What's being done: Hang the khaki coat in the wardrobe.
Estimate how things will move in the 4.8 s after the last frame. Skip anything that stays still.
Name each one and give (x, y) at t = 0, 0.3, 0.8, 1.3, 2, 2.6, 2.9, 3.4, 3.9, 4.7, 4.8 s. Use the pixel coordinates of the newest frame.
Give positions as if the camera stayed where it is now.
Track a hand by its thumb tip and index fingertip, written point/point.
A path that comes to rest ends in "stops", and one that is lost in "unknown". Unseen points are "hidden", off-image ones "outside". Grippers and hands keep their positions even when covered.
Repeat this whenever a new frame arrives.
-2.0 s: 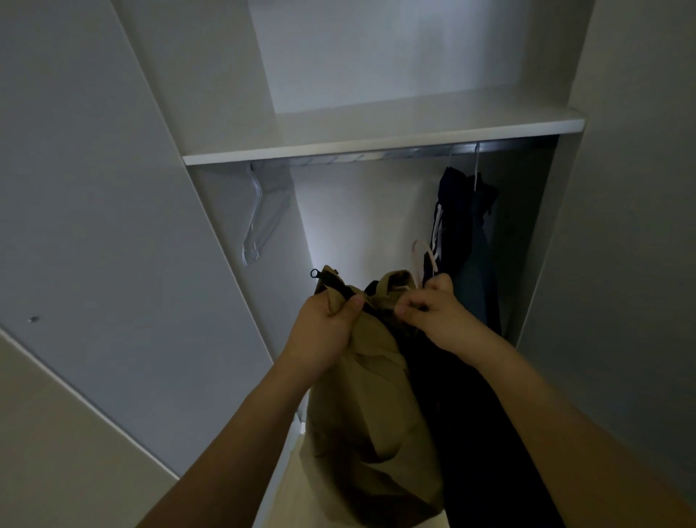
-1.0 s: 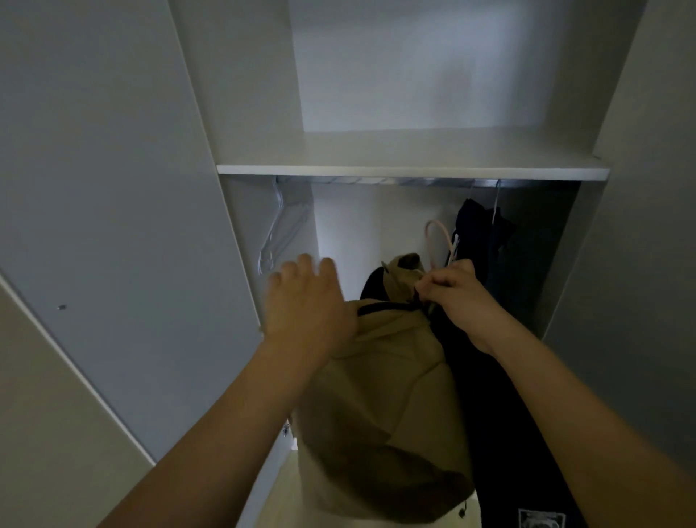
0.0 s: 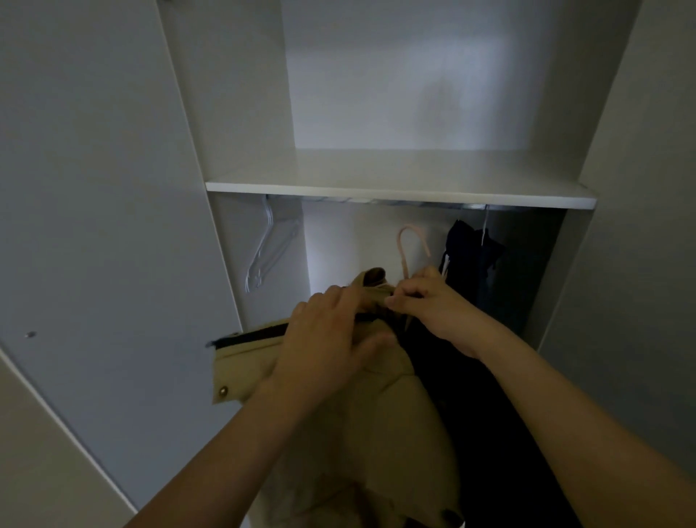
khaki and black coat: (402, 419) (390, 412) (373, 359) (389, 346) (384, 367) (354, 382) (365, 388) (403, 350) (435, 351) (456, 349) (460, 350)
pink hanger: (407, 270) (406, 256) (368, 196) (385, 173) (399, 215) (377, 241) (426, 218) (380, 159) (443, 163) (490, 144) (499, 157)
left hand: (387, 326)/(368, 310) (334, 313)/(359, 305) (289, 298)/(299, 272) (330, 285)/(358, 269) (341, 264)/(334, 278) (297, 273)/(313, 274) (243, 312)/(240, 318) (346, 338)/(342, 308) (368, 272)/(343, 245) (372, 240)/(364, 237) (385, 225)/(387, 235)
right hand: (383, 297)/(390, 311) (376, 285)/(386, 299) (340, 221)/(336, 236) (359, 201)/(359, 217) (366, 246)/(375, 256) (351, 291)/(350, 294) (421, 255)/(397, 251) (374, 203)/(355, 200) (439, 202)/(421, 206) (481, 186)/(465, 184) (491, 201)/(472, 199)

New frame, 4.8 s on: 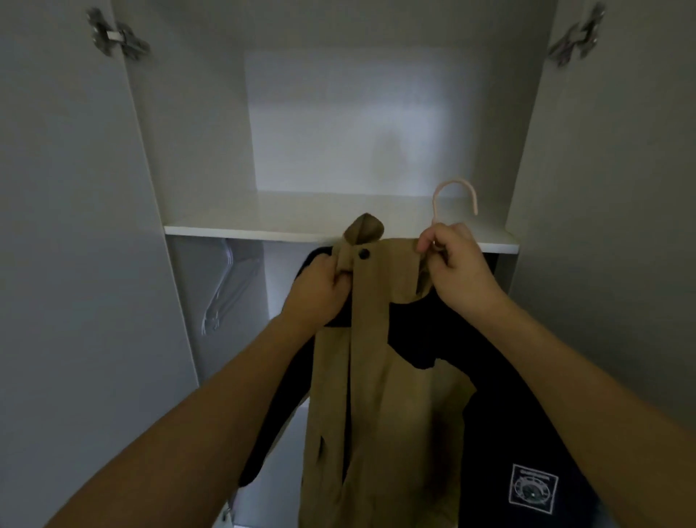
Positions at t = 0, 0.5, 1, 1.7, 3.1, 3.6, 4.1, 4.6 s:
khaki and black coat: (413, 386) (427, 411) (423, 401) (419, 400) (433, 383) (400, 438) (385, 437) (370, 438)
pink hanger: (435, 218) (420, 261) (411, 240) (417, 249) (453, 220) (476, 292) (438, 304) (409, 305)
left hand: (343, 271)/(345, 280) (394, 219)/(396, 225) (390, 369)/(345, 331) (359, 310)/(359, 316) (361, 359)/(366, 365) (359, 343)/(364, 353) (397, 336)/(400, 338) (389, 331)/(378, 317)
right hand: (432, 253)/(416, 252) (384, 294)/(396, 294) (392, 254)/(395, 272) (372, 277)/(407, 266) (422, 237)/(428, 249) (438, 349)/(451, 306) (383, 362)/(397, 346) (372, 353)/(385, 352)

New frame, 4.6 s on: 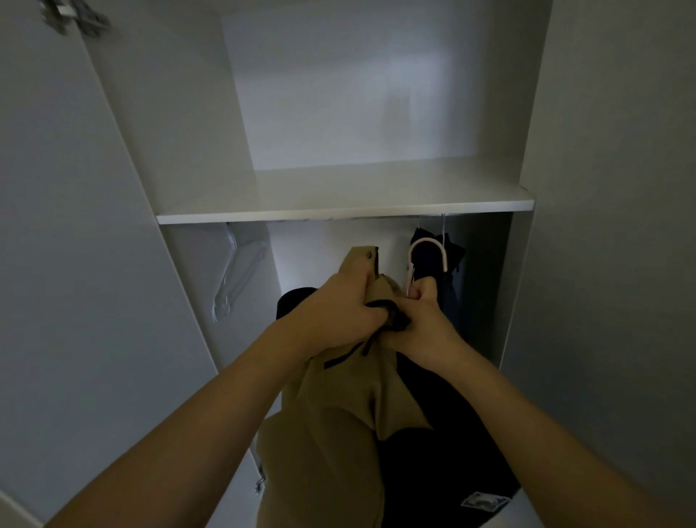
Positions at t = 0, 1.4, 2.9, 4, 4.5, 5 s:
khaki and black coat: (375, 419) (384, 391) (349, 399) (353, 443) (363, 458) (370, 466)
pink hanger: (411, 277) (446, 254) (425, 242) (412, 282) (395, 313) (390, 318)
left hand: (389, 306)/(377, 292) (343, 354)/(344, 340) (341, 425)/(324, 417) (321, 336)/(328, 332) (330, 338)/(334, 337) (340, 345)/(348, 346)
right hand: (374, 330)/(388, 328) (399, 271)/(389, 270) (377, 252)/(373, 253) (368, 316)/(367, 313) (343, 357)/(355, 357) (358, 363)/(363, 365)

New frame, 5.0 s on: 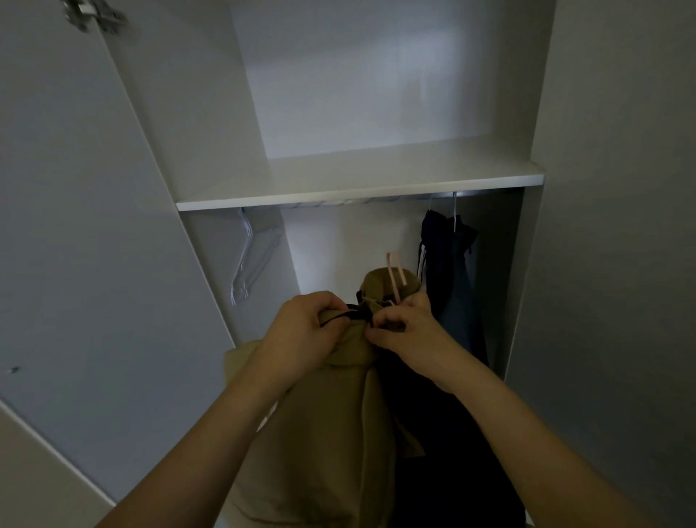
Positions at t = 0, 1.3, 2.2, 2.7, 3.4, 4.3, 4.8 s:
khaki and black coat: (375, 425) (400, 397) (419, 389) (406, 411) (387, 401) (404, 401) (405, 407)
pink hanger: (395, 290) (412, 217) (441, 223) (419, 252) (381, 268) (392, 260) (389, 263)
left hand: (346, 315)/(354, 315) (374, 322)/(371, 327) (339, 356)/(355, 347) (355, 317)/(353, 329) (341, 298)/(355, 308) (351, 296)/(351, 300) (354, 306)/(354, 308)
right hand: (364, 332)/(369, 334) (378, 273)/(382, 280) (434, 259)/(410, 251) (396, 308)/(387, 261) (363, 314)/(356, 315) (358, 301)/(363, 306) (369, 305)/(369, 309)

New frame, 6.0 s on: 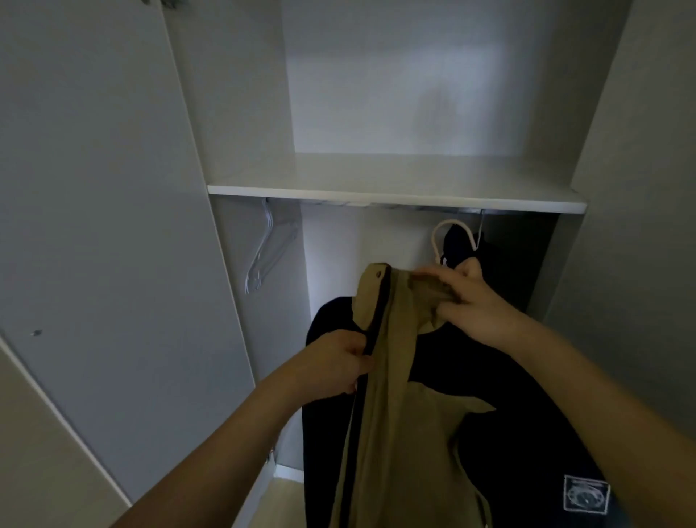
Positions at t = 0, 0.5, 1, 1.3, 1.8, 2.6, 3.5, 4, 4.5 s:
khaki and black coat: (430, 414) (428, 418) (430, 413) (441, 417) (437, 429) (399, 412) (309, 430) (268, 425) (329, 358)
pink hanger: (438, 256) (427, 262) (416, 285) (432, 284) (429, 296) (427, 279) (326, 305) (299, 288) (339, 262)
left hand: (373, 356)/(367, 369) (381, 333)/(376, 341) (381, 326)/(384, 331) (406, 342)/(398, 353) (405, 301)/(394, 309) (360, 318)/(359, 320) (306, 320)/(302, 336) (251, 375)/(249, 377) (315, 318)/(314, 331)
right hand: (429, 302)/(410, 273) (438, 307)/(424, 309) (408, 320)/(417, 329) (426, 318)/(433, 323) (425, 339)/(433, 341) (429, 292)/(416, 278) (358, 310)/(362, 316) (326, 264)/(332, 295) (359, 262)/(347, 256)

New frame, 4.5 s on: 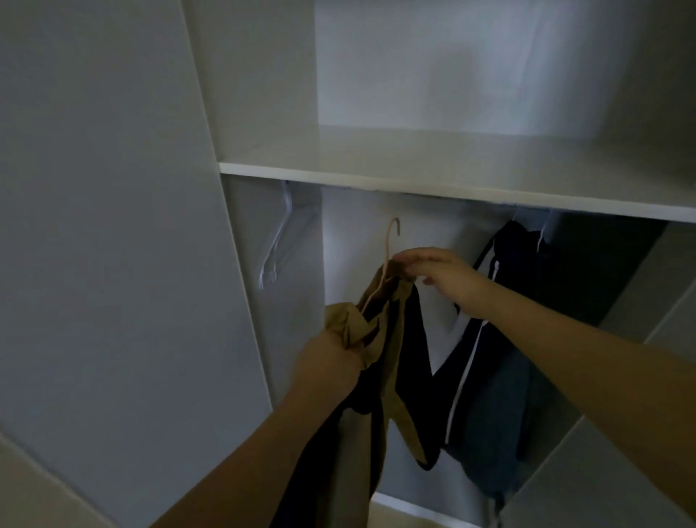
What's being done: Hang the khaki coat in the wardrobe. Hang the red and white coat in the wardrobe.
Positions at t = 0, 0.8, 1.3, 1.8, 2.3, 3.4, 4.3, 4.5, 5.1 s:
khaki and black coat: (370, 397) (463, 314) (465, 307) (477, 331) (449, 325) hidden hidden hidden hidden
pink hanger: (385, 272) (468, 219) (487, 218) (484, 232) (484, 232) hidden hidden hidden hidden
left hand: (352, 343)/(350, 359) (455, 273)/(459, 280) (475, 276)/(481, 280) (485, 270)/(470, 271) (536, 357)/(540, 330) unknown
right hand: (409, 272)/(394, 264) (483, 230)/(465, 213) (494, 235)/(477, 226) (521, 253)/(513, 241) (611, 406)/(630, 381) unknown

